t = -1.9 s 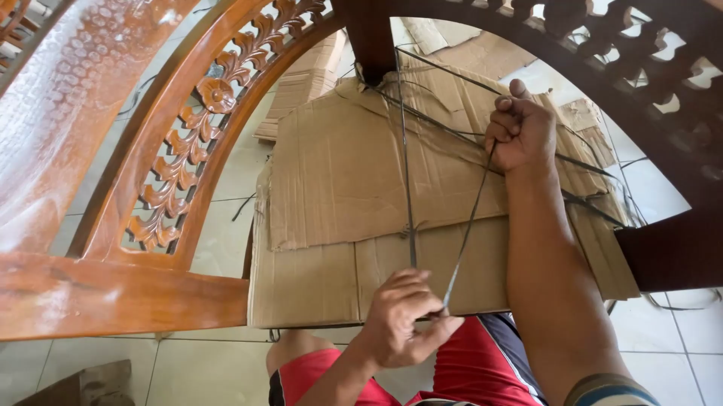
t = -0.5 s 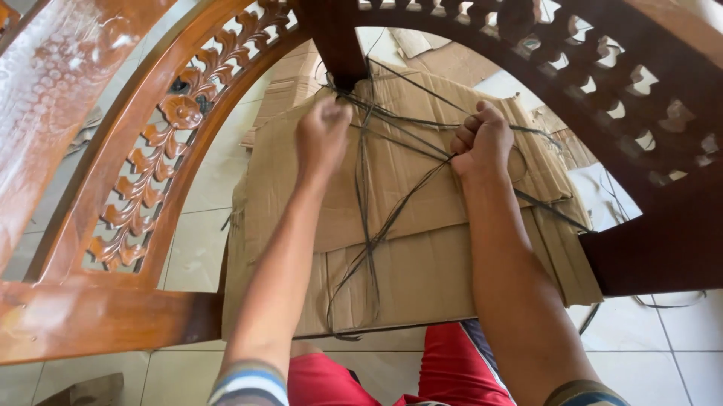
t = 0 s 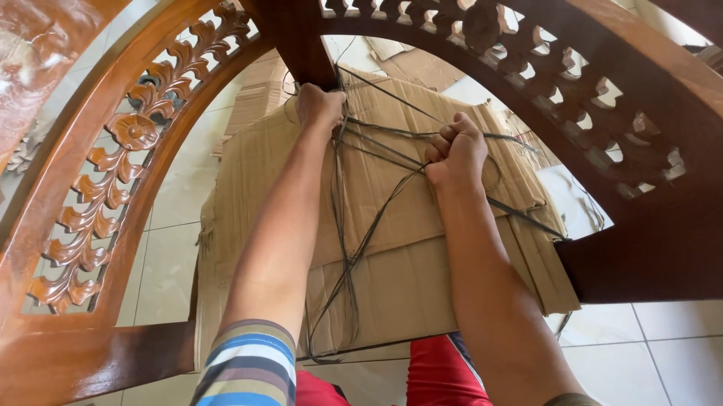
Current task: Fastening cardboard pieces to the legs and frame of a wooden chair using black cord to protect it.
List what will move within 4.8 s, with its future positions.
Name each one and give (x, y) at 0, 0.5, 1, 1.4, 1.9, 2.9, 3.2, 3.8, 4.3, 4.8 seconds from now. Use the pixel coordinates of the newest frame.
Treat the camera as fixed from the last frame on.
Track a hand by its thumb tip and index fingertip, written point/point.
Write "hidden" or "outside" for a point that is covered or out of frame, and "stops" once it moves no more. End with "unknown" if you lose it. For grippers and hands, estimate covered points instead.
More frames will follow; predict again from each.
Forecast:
black cord: (378, 214) (382, 211) (382, 211) (379, 207) (378, 205) (403, 215) (391, 224) (394, 216) (404, 158) (391, 147)
left hand: (339, 99)/(332, 103) (337, 77)/(346, 75) (340, 91)/(350, 78) (346, 91)/(359, 85) (367, 132)/(379, 130) unknown
right hand: (453, 122)/(464, 128) (452, 123)/(467, 130) (452, 122)/(467, 122) (454, 116)/(467, 114) (456, 110)/(465, 105) (461, 109)/(473, 110) (456, 114)/(468, 116) (411, 135)/(410, 117) (379, 72)/(375, 82) (354, 56)/(351, 57)

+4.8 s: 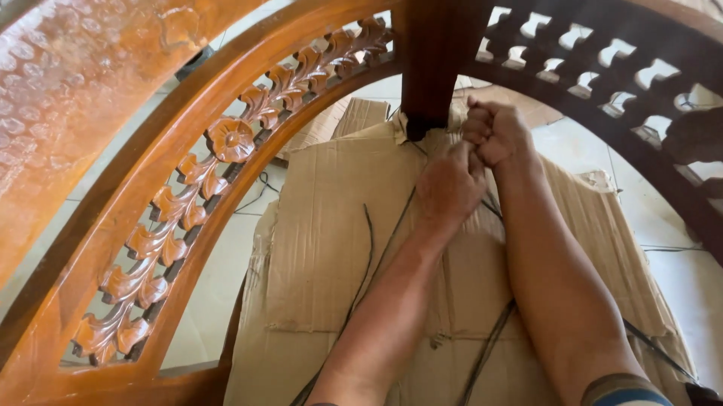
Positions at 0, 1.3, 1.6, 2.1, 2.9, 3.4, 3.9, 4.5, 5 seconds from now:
black cord: (493, 210) (475, 194) (474, 189) (471, 189) (449, 183) (452, 200) (466, 209) (454, 209) (450, 210)
left hand: (470, 155)/(468, 147) (394, 141)/(397, 123) (393, 133)/(399, 109) (393, 110)/(398, 110) (397, 105)/(402, 99) (395, 116)/(390, 113) (481, 141)/(473, 110) (480, 136)/(465, 105) (472, 129)/(462, 98)
right hand: (473, 99)/(470, 99) (454, 84)/(471, 89) (452, 88)/(465, 88) (452, 88)/(467, 91) (490, 121)/(478, 106) (499, 133)/(497, 123) (502, 122)/(496, 108) (501, 125)/(494, 108) (498, 125)/(490, 108)

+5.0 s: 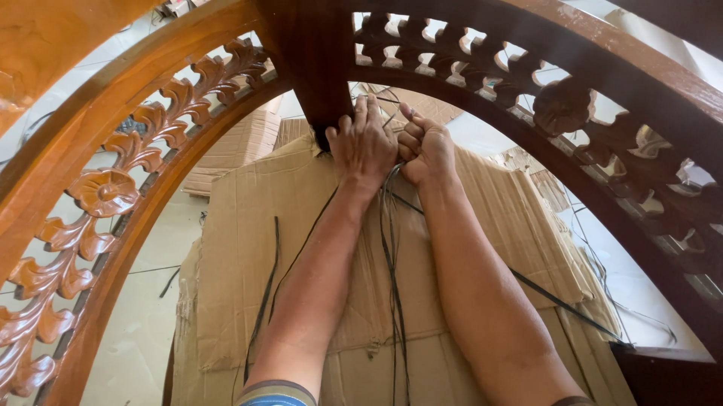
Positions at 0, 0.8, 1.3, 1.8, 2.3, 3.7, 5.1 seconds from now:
black cord: (383, 209) (377, 238) (381, 197) (342, 195) (324, 274) outside outside
left hand: (385, 127)/(370, 98) (376, 138)/(370, 131) (377, 136)/(374, 135) (314, 184)/(311, 179) (308, 338)/(303, 323) outside outside
right hand: (411, 117)/(400, 103) (397, 181)/(387, 167) (367, 231)/(368, 225) (347, 244)/(348, 236) (346, 279)/(343, 257) outside outside

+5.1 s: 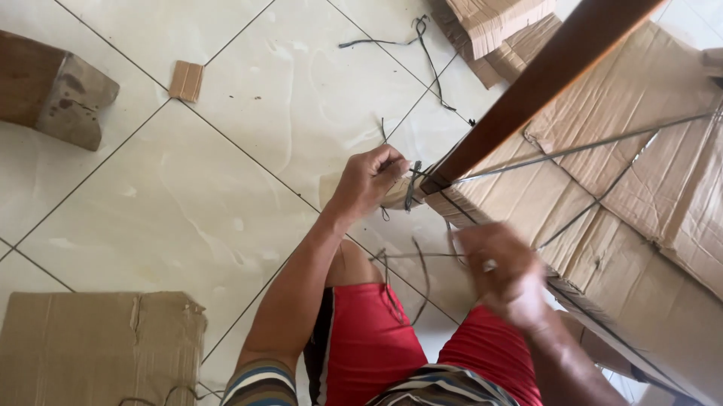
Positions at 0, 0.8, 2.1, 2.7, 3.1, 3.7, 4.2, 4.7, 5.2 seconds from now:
black cord: (474, 175) (464, 181) (564, 147) (543, 162) (548, 184) (636, 235) (650, 250) (628, 222) (620, 231)
left hand: (407, 167)/(401, 176) (410, 100)/(395, 103) (475, 48)/(447, 55) (512, 226)/(526, 204) (528, 200)/(529, 197) (535, 197)/(541, 198) (533, 195)/(542, 196) (522, 194)/(542, 196) (521, 193)/(531, 197)
right hand: (489, 263)/(459, 251) (527, 178)/(516, 172) (512, 126)/(511, 134) (539, 197)/(539, 200) (559, 199)/(558, 204) outside outside (701, 252)/outside outside

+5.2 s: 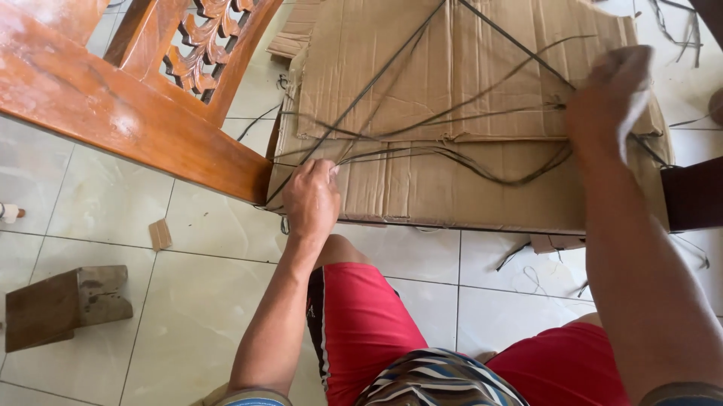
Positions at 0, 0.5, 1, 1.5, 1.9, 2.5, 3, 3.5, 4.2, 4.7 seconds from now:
black cord: (418, 147) (423, 142) (453, 177) (457, 183) (463, 149) (456, 141) (466, 144) (473, 152) (511, 183) (515, 197)
left hand: (330, 172)/(333, 171) (330, 173)/(333, 171) (326, 175)/(333, 169) (328, 172)/(333, 171) (329, 169)/(337, 165) (330, 169)/(333, 170) (347, 170)/(346, 170) (363, 171)/(363, 175) (361, 170)/(362, 171) (391, 188)/(376, 177)
right hand: (603, 65)/(601, 61) (495, 123)/(495, 113) (628, 174)/(609, 158) (650, 214)/(635, 229) (666, 103)/(653, 101) (676, 81)/(657, 97) (674, 94)/(650, 111) (671, 102)/(649, 113) (719, 186)/(689, 220) outside/(686, 222)

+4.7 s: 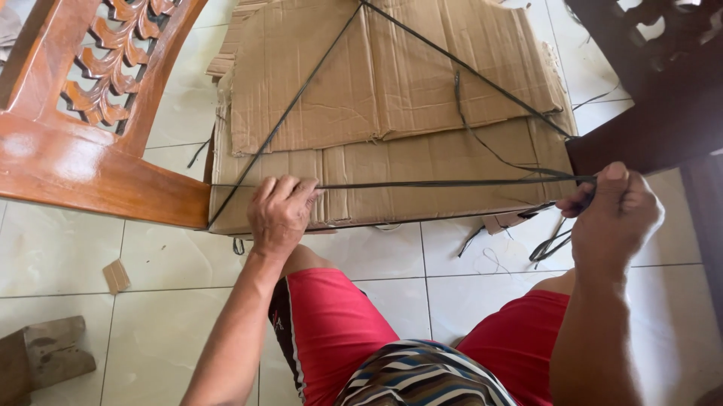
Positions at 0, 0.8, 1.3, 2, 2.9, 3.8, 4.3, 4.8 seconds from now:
black cord: (441, 183) (468, 183) (459, 164) (456, 158) (457, 170) (445, 180) (464, 178) (471, 147)
left hand: (328, 191)/(312, 183) (423, 163)/(402, 174) (437, 157)/(424, 171) (441, 155)/(428, 171) (444, 159)/(436, 174) (540, 190)/(545, 188) (559, 170)/(570, 166) (560, 114)/(550, 120)
right hand: (618, 162)/(587, 183) outside/(718, 283) (527, 219)/(578, 180) (475, 213)/(469, 207) (487, 214)/(477, 223) (577, 185)/(564, 200) (583, 194)/(562, 217) (648, 133)/(626, 138)

